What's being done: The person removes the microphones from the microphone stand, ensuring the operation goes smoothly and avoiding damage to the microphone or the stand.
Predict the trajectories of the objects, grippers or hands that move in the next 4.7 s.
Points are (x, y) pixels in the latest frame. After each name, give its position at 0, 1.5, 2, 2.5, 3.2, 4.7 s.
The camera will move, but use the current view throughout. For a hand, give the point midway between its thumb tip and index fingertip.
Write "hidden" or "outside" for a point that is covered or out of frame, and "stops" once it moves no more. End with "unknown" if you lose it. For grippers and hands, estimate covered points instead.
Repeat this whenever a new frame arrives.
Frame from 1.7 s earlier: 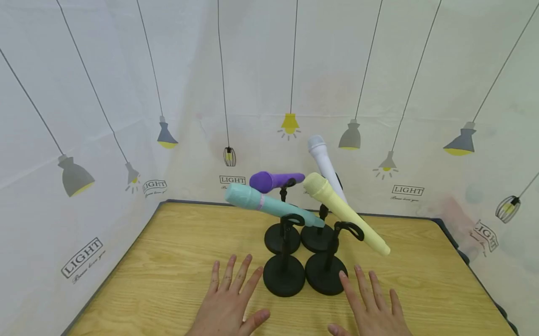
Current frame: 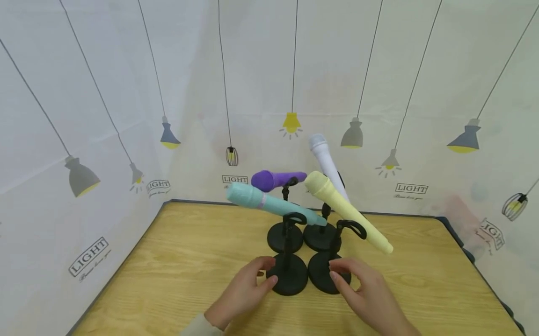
teal microphone: (276, 205) (278, 209) (280, 221) (282, 233) (281, 237) (261, 224)
black microphone stand: (287, 252) (289, 256) (292, 268) (295, 278) (297, 281) (300, 283)
left hand: (277, 263) (295, 254) (298, 268) (301, 279) (303, 284) (305, 287)
right hand: (326, 264) (314, 225) (306, 226) (292, 232) (283, 237) (261, 227)

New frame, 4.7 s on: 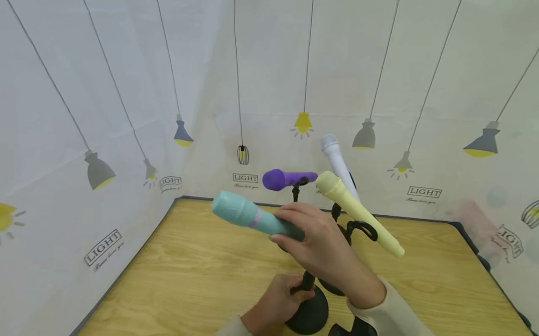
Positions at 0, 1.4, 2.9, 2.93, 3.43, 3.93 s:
teal microphone: (271, 222) (307, 228) (356, 270) (358, 271) (369, 285) (375, 296)
right hand: (272, 225) (308, 229) (357, 272) (358, 273) (369, 288) (376, 299)

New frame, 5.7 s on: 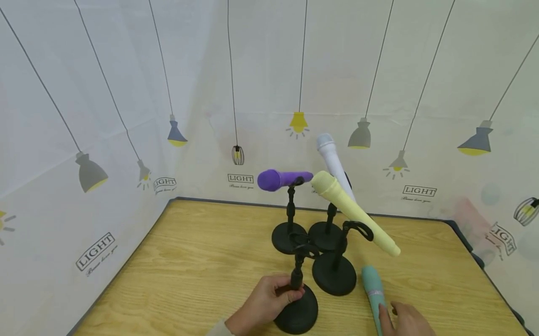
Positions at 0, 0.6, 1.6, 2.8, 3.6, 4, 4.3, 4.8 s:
black microphone stand: (297, 281) (297, 281) (302, 287) (307, 291) (306, 293) (306, 293) (305, 292) (288, 283)
left hand: (303, 285) (301, 283) (306, 287) (310, 295) (310, 294) (310, 294) (309, 294) (295, 285)
right hand: (382, 299) (346, 286) (307, 272) (300, 278) stops

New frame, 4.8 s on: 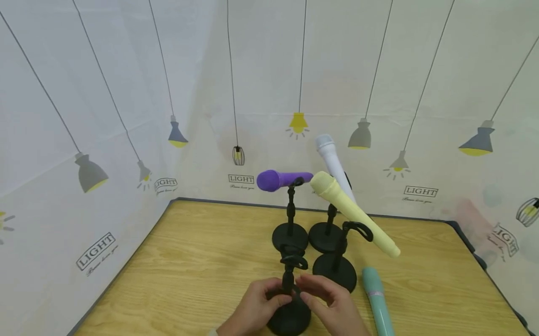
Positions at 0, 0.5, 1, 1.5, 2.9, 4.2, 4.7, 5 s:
black microphone stand: (288, 284) (274, 275) (256, 262) (237, 250) (218, 232) stops
left hand: (294, 285) (281, 276) (264, 263) (246, 251) (223, 237) (269, 252) (299, 260) (314, 265)
right hand: (298, 277) (285, 268) (269, 256) (256, 253) (252, 256) (294, 256) (317, 256) (333, 257)

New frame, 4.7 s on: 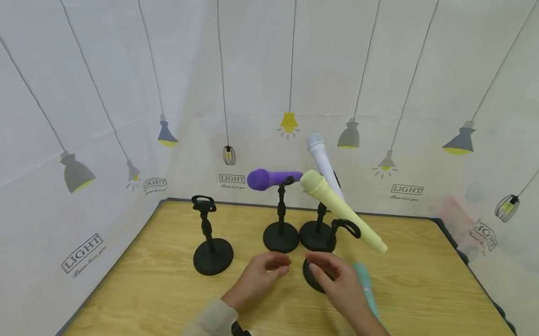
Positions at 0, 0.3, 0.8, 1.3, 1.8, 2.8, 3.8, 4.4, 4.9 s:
pale yellow microphone: (344, 211) (344, 211) (344, 211) (344, 211) (345, 211) (344, 214) (336, 228) (323, 236) (315, 242)
black microphone stand: (330, 246) (330, 246) (330, 246) (330, 250) (329, 250) (329, 251) (322, 266) (314, 276) (307, 282)
left hand: (290, 258) (305, 263) (320, 258) (325, 253) (326, 250) (326, 252) (321, 266) (315, 276) (308, 282)
right hand: (307, 254) (323, 254) (348, 240) (355, 227) (354, 226) (356, 230) (348, 234) (324, 231) (307, 235)

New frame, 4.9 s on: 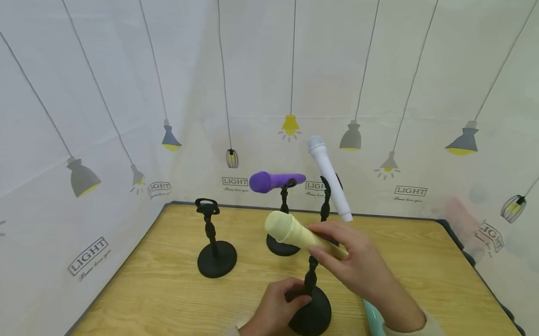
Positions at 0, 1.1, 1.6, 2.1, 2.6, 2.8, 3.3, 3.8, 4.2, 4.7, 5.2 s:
pale yellow microphone: (318, 244) (313, 245) (309, 242) (294, 237) (281, 230) (274, 230) (265, 234) (301, 234) (333, 238) (355, 245) (371, 257)
right hand: (309, 237) (301, 241) (295, 239) (281, 233) (269, 228) (263, 228) (262, 233) (293, 232) (321, 234) (344, 239) (359, 248)

